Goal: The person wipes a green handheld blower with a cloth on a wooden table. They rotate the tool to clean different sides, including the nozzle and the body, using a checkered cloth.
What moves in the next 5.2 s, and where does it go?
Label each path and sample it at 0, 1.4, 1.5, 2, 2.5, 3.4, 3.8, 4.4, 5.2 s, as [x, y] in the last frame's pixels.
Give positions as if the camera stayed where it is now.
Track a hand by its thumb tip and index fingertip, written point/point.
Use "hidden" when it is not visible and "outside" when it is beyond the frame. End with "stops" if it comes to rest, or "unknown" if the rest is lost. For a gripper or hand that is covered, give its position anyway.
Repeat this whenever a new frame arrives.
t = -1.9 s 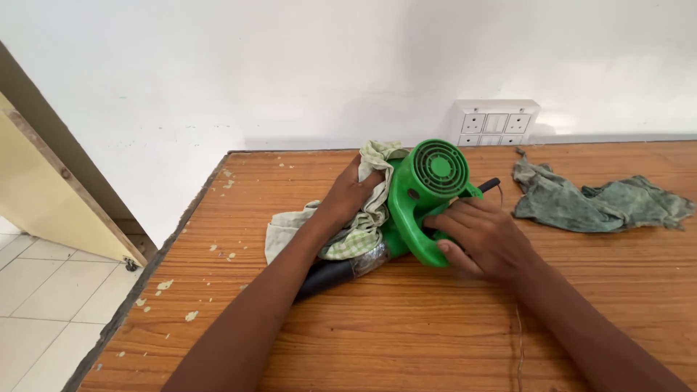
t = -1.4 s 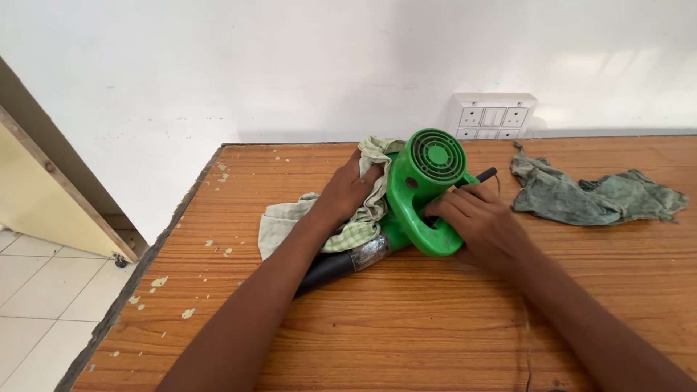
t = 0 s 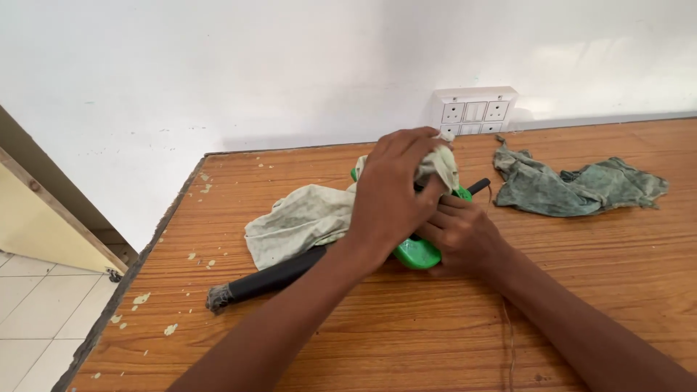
green handheld blower: [420, 218] [405, 195] [407, 197] [405, 196] [397, 210] [408, 196] [410, 197] [408, 199] [416, 196]
light green checkered cloth: [327, 212] [344, 199] [337, 201] [330, 210] [365, 115] [369, 164] [378, 157] [371, 167] [401, 227]
left hand: [422, 160]/[417, 138] [429, 207]/[458, 185] [416, 212]/[446, 189] [337, 221]/[335, 189] [356, 127]/[343, 82] [364, 189]/[364, 161] [384, 181]/[376, 147] [391, 189]/[382, 154] [397, 243]/[400, 219]
right hand: [421, 260]/[410, 223] [419, 253]/[411, 224] [420, 254]/[409, 218] [424, 244]/[413, 214] [427, 252]/[412, 220] [426, 249]/[411, 220] [426, 249]/[412, 221] [426, 250]/[412, 221] [425, 256]/[422, 226]

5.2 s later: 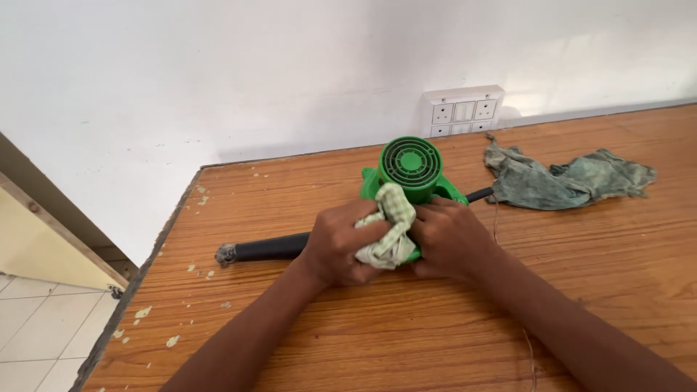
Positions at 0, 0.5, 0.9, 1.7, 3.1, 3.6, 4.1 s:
light green checkered cloth: [390, 231] [368, 193] [368, 192] [372, 191] [364, 188] [368, 192] [362, 185]
left hand: [387, 247]/[388, 222] [379, 209]/[369, 181] [375, 203]/[365, 180] [380, 207]/[368, 181] [376, 206]/[365, 184] [375, 204]/[363, 180] [372, 198]/[358, 177]

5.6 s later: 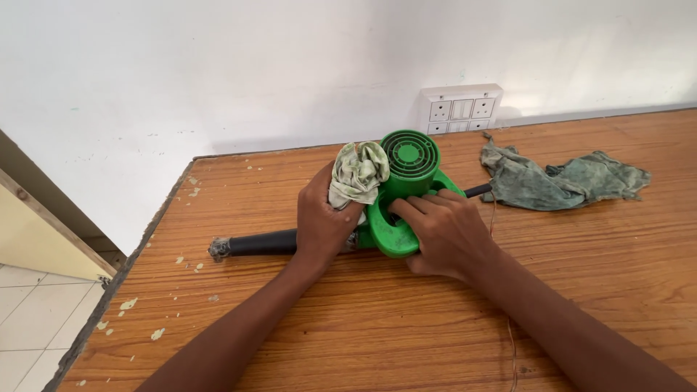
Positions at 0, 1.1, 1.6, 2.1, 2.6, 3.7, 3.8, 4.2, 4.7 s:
right hand: [408, 247]/[397, 208] [409, 247]/[398, 211] [411, 243]/[395, 213] [412, 238]/[396, 213] [420, 244]/[401, 208] [418, 253]/[401, 211] [416, 252]/[401, 210] [414, 244]/[401, 209] [417, 220]/[401, 207]

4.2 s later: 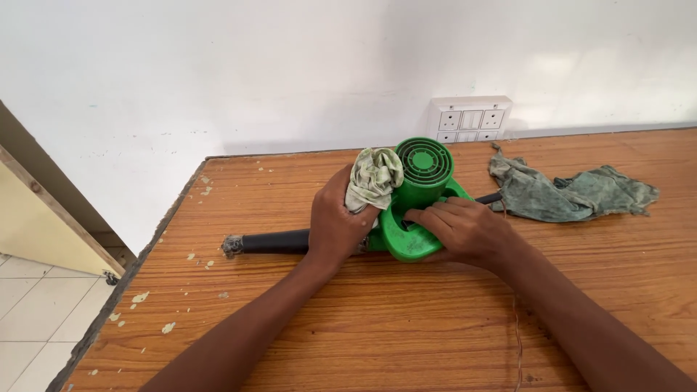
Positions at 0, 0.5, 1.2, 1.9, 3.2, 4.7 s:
light green checkered cloth: [374, 180] [374, 179] [397, 210] [414, 219] [414, 226] [413, 230]
left hand: [384, 194]/[371, 171] [385, 195]/[370, 168] [394, 240]/[396, 201] [412, 261]/[425, 215] [401, 237]/[411, 222] [399, 238]/[410, 227]
right hand: [422, 248]/[410, 214] [426, 225]/[411, 211] [422, 253]/[420, 216] [431, 254]/[428, 221] [420, 253]/[428, 227] [427, 250]/[431, 229]

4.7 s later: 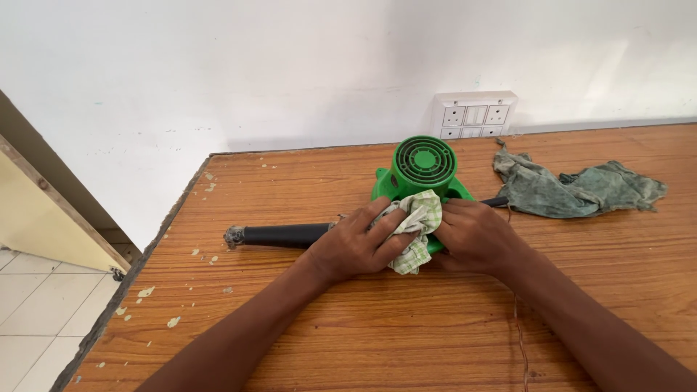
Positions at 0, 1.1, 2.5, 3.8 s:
left hand: [400, 237]/[411, 226] [402, 235]/[409, 227] [403, 229]/[404, 224] [390, 251]/[401, 212]
right hand: [427, 248]/[431, 227] [424, 251]/[431, 226] [432, 247]/[433, 223] [425, 232]/[428, 217]

